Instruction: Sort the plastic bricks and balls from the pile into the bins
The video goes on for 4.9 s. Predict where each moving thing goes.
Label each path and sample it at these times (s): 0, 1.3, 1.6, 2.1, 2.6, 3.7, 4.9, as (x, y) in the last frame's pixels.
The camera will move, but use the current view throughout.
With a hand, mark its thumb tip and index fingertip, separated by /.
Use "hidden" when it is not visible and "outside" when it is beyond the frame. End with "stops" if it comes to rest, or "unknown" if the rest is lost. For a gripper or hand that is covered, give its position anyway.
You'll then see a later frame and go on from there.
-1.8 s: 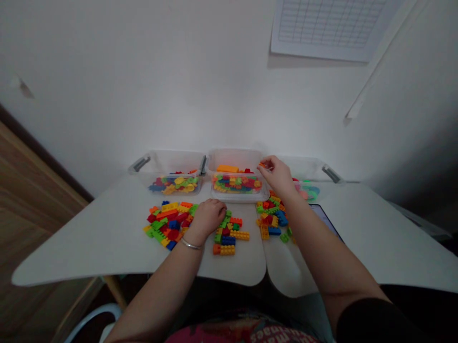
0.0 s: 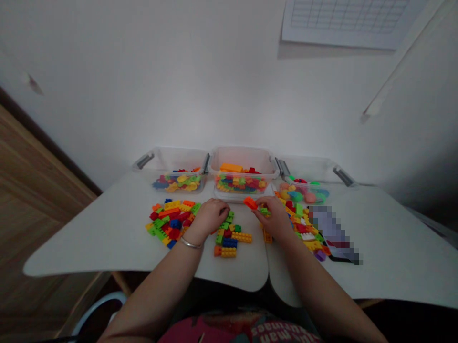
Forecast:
left hand: (228, 210)/(229, 212) (228, 210)/(230, 212) (226, 209)/(230, 207) (226, 209)/(230, 207) (229, 208)/(233, 207) (205, 187)/(202, 186) (185, 162)/(188, 158)
right hand: (254, 209)/(254, 206) (269, 197)/(266, 193) (248, 233)/(244, 224) (263, 223)/(263, 217) (260, 215)/(260, 211) (240, 228)/(237, 222) (240, 231)/(236, 222)

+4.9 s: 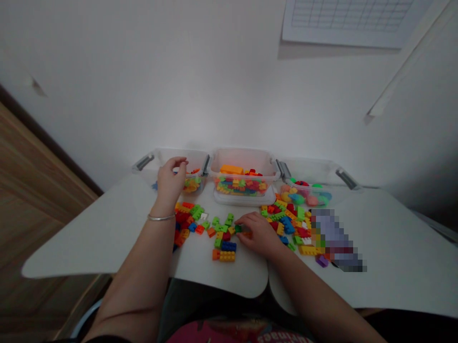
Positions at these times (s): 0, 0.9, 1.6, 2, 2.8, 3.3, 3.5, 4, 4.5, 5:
long yellow brick: (253, 235) (253, 235) (253, 235) (253, 235) (253, 235) (254, 234) (254, 233) (255, 231) (276, 171) (265, 168)
dark green brick: (238, 229) (240, 225) (266, 188) (266, 170) hidden hidden hidden hidden hidden hidden
left hand: (184, 163)/(187, 160) (229, 214)/(233, 212) (234, 219)/(237, 214) stops
right hand: (239, 234)/(235, 225) (241, 229)/(237, 223) (266, 192)/(267, 185) (264, 171)/(265, 166) (272, 181)/(271, 174) (255, 237)/(253, 230) (258, 237)/(255, 229) (260, 234)/(255, 228) (277, 177)/(276, 170) (261, 168)/(262, 163)

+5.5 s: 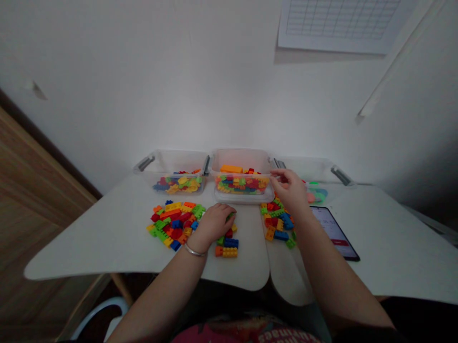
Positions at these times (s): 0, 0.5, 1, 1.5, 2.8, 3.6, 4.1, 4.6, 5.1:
light green brick: (264, 211) (263, 211) (264, 212) (258, 211) (246, 167) hidden hidden hidden hidden
right hand: (272, 178)/(269, 173) (261, 215)/(261, 207) (263, 215)/(263, 210) (257, 214)/(256, 209) (246, 168)/(246, 165) (270, 171)/(267, 166) (281, 215)/(278, 210) stops

